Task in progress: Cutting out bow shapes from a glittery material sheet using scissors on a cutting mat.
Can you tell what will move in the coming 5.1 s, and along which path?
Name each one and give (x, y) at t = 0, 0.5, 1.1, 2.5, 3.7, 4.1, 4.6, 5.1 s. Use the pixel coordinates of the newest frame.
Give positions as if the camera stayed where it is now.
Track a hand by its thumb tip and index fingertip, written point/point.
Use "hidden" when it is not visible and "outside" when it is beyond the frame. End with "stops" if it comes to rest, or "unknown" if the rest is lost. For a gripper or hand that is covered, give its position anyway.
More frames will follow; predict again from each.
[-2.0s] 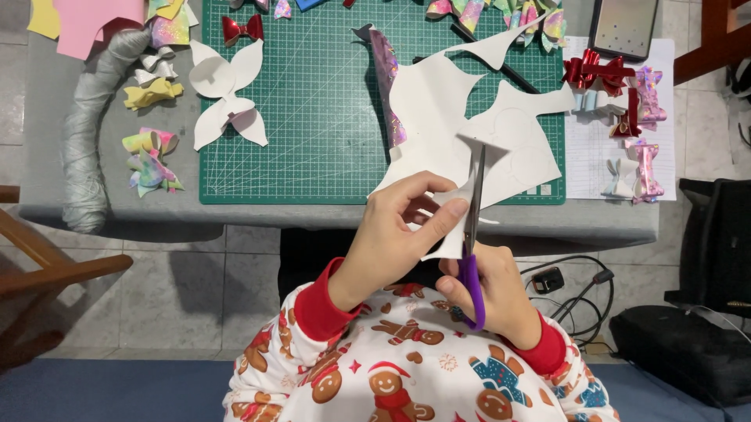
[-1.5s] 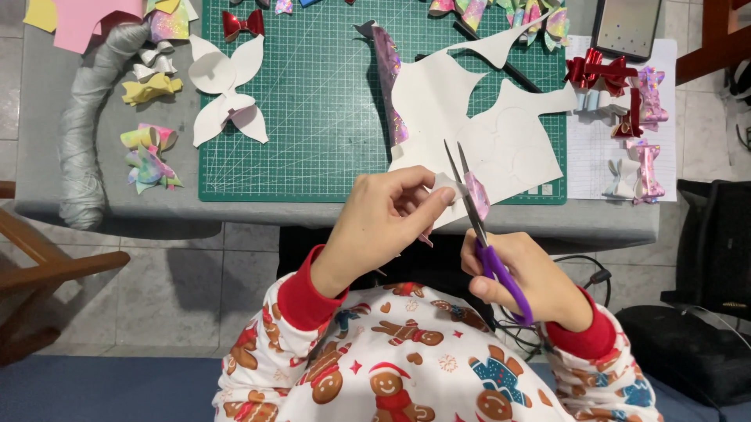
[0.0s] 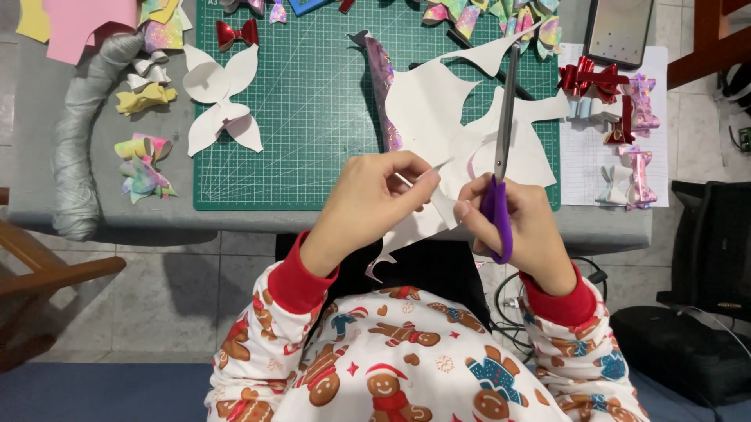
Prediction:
purple-handled scissors: (499, 176) (516, 175) (464, 260) (461, 248) stops
small white strip of glitter material: (440, 168) (448, 185) (444, 170) (450, 185) (453, 191) (451, 190) (452, 202) (454, 203)
left hand: (434, 180)/(433, 183) (443, 198)/(441, 193) (432, 191)/(433, 184) (441, 203)/(442, 204) (444, 199)/(443, 202) (444, 199)/(444, 201) (446, 190)/(444, 189) (448, 192)/(447, 192)
right hand: (463, 207)/(464, 204) (465, 190)/(465, 194) (438, 307)/(455, 289) (429, 288)/(451, 281) stops

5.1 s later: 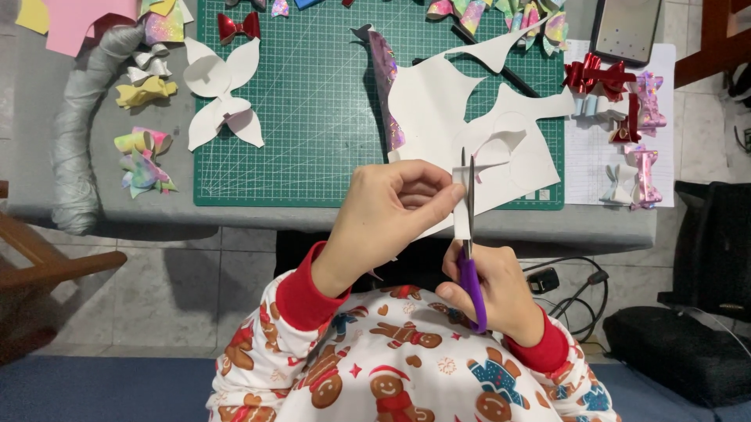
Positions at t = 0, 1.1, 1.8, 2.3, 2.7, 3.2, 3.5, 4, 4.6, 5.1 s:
purple-handled scissors: (467, 246) (469, 238) (490, 219) (500, 169) (503, 151) (677, 259) (700, 305) (560, 254) (531, 245) (569, 216)
large white-backed pink glitter sheet: (458, 135) (458, 135) (458, 135) (458, 135) (458, 135) (458, 135) (458, 135) (459, 166) (437, 182) (445, 168)
small white strip of glitter material: (461, 203) (464, 214) (443, 188) (426, 197) (255, 142) (228, 92) (219, 108) stops
thin curled glitter offcut: (498, 142) (498, 142) (498, 142) (489, 161) (471, 163) (612, 241) (579, 307) hidden hidden hidden
left hand: (456, 191)/(454, 191) (462, 190)/(460, 187) (436, 169)/(436, 169) (417, 180)/(415, 175) (248, 127)/(243, 113) (219, 86)/(210, 88) (206, 103)/(197, 98) (397, 230)/(371, 208) (413, 261)/(395, 265) (449, 261)/(443, 245)
right hand: (431, 284)/(455, 279) (432, 273)/(454, 271) (452, 252)/(472, 260) (474, 185)/(495, 181) (485, 179)/(501, 169) (626, 257)/(647, 263) (653, 324)/(677, 329) (517, 283)/(536, 277) (471, 268)/(501, 266) (504, 232)/(540, 232)

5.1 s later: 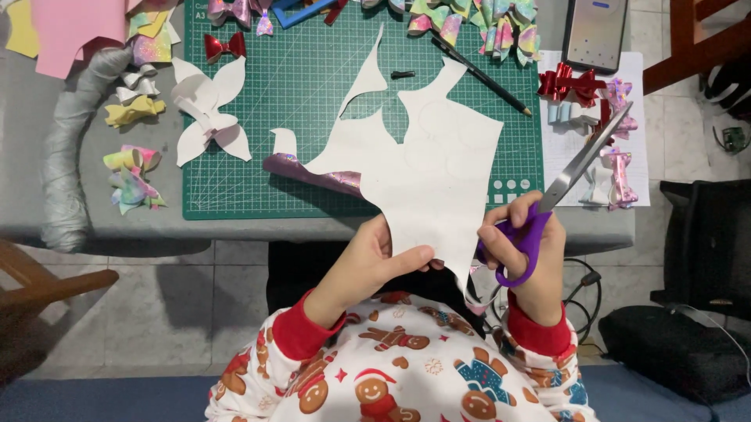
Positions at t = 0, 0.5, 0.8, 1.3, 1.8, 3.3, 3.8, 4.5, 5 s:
purple-handled scissors: (546, 205) (526, 243) (479, 292) (458, 259) (457, 262) (462, 267) (466, 267) stops
large white-backed pink glitter sheet: (420, 164) (430, 164) (426, 157) (425, 144) (429, 138) (439, 141) (438, 143) (429, 148) (435, 142)
left hand: (430, 255)/(424, 240) (444, 245)/(426, 221) (434, 230)/(419, 191) (441, 228)/(415, 175) (442, 232)/(412, 177) (436, 249)/(415, 195) (437, 252)/(414, 194) (421, 241)/(399, 221) (423, 243)/(379, 239)
right hand: (484, 224)/(519, 223) (482, 278)/(493, 257) (474, 349)/(462, 328) (439, 318)/(436, 299) (444, 319)/(431, 296) (462, 334)/(464, 307) (460, 331)/(474, 311) (466, 330)/(477, 306) (472, 325)/(475, 301)

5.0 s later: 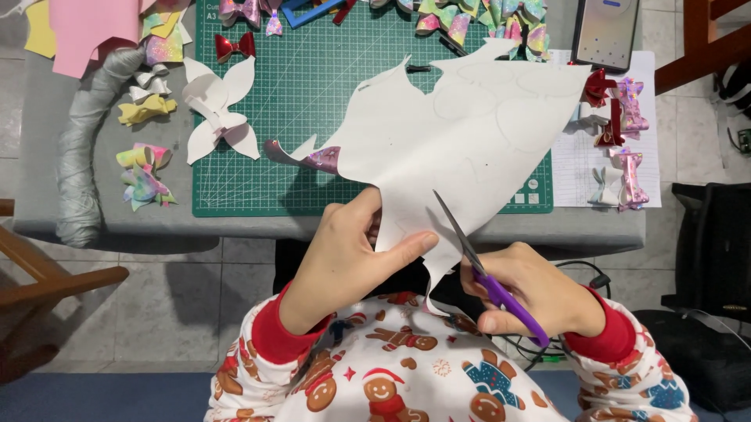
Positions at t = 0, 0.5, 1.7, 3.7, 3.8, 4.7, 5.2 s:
purple-handled scissors: (478, 267) (480, 263) (484, 268) (470, 247) (465, 247) (507, 228) (494, 221)
large white-backed pink glitter sheet: (446, 141) (454, 141) (449, 151) (371, 174) (358, 179) (394, 186) (398, 195)
left hand: (432, 242)/(388, 238) (434, 244)/(387, 241) (430, 236)/(416, 228) (405, 272)/(419, 257) (380, 267)/(386, 253) (332, 256)/(319, 239) (407, 231)/(394, 197)
right hand: (480, 326)/(483, 302) (480, 328)/(504, 304) (478, 321)/(496, 304) (448, 288)/(436, 271) (443, 290)/(432, 274) (457, 278)/(456, 286) (455, 274)/(456, 271)

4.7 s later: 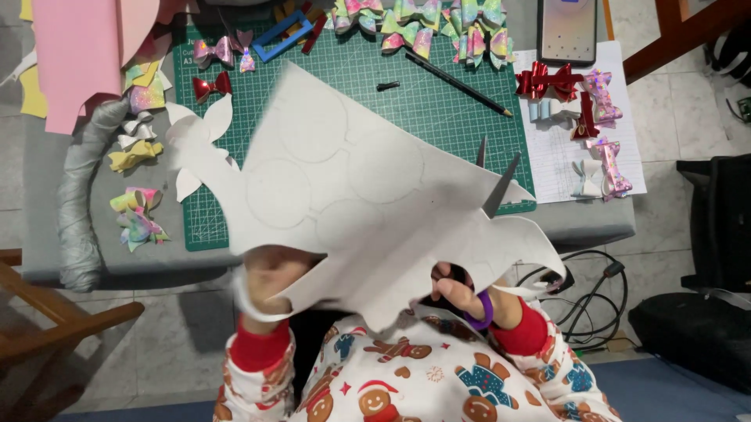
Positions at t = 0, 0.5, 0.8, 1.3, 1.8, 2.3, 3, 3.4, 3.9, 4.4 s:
purple-handled scissors: (483, 229) (466, 224) (469, 226) (469, 229) (469, 229) (474, 235) (469, 235) (476, 236) (480, 239) (533, 243)
large white-backed pink glitter sheet: (370, 199) (369, 208) (370, 217) (367, 219) (367, 220) (373, 226) (371, 226) (370, 226) (373, 220) (324, 228)
left hand: (317, 274)/(301, 260) (380, 242)/(368, 210) (373, 247)/(378, 214) (370, 258)/(379, 226) (367, 257)/(375, 227) (368, 264)/(376, 231) (363, 259)/(369, 245) (362, 254)/(345, 286) (366, 250)/(344, 279) (339, 267)/(320, 269)
right hand: (440, 283)/(440, 291) (434, 280)/(435, 276) (450, 288)/(431, 288) (454, 293)/(428, 295) (460, 294)/(455, 291) (454, 298)/(447, 292) (452, 289)/(468, 308) (459, 297)/(488, 312) (466, 299)/(493, 295) (495, 259)/(510, 258)

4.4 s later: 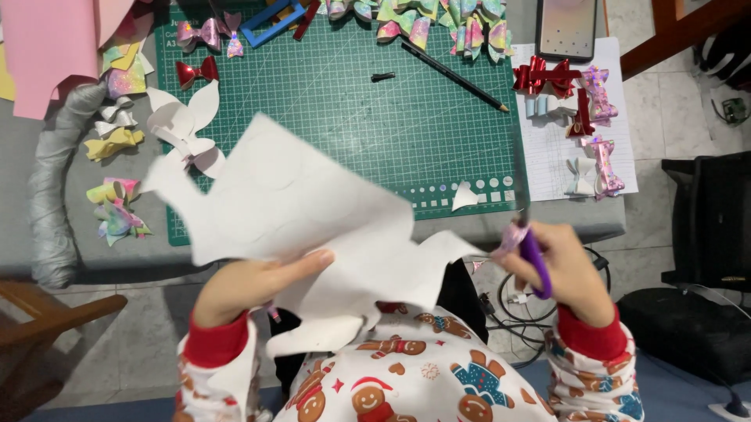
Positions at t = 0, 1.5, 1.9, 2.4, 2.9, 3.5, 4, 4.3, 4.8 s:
purple-handled scissors: (528, 240) (514, 207) (523, 231) (436, 276) (425, 265) (429, 265) (435, 268) stops
large white-backed pink glitter sheet: (317, 223) (377, 161) (368, 137) (335, 119) (332, 122) (341, 121) stops
left hand: (332, 263)/(312, 264) (364, 235)/(371, 232) (404, 229)/(377, 224) (372, 222)/(361, 217) (374, 223)/(352, 228) (381, 227)/(344, 235) (382, 227)/(338, 243) (381, 227)/(339, 245) (379, 226)/(338, 254)
right hand: (490, 256)/(504, 255) (446, 204)/(479, 225) (471, 263)/(479, 259) (424, 347)/(433, 313) (408, 333)/(421, 295) (409, 329)/(424, 297) (413, 326)/(431, 302) (416, 326)/(440, 305) (417, 324)/(444, 306)

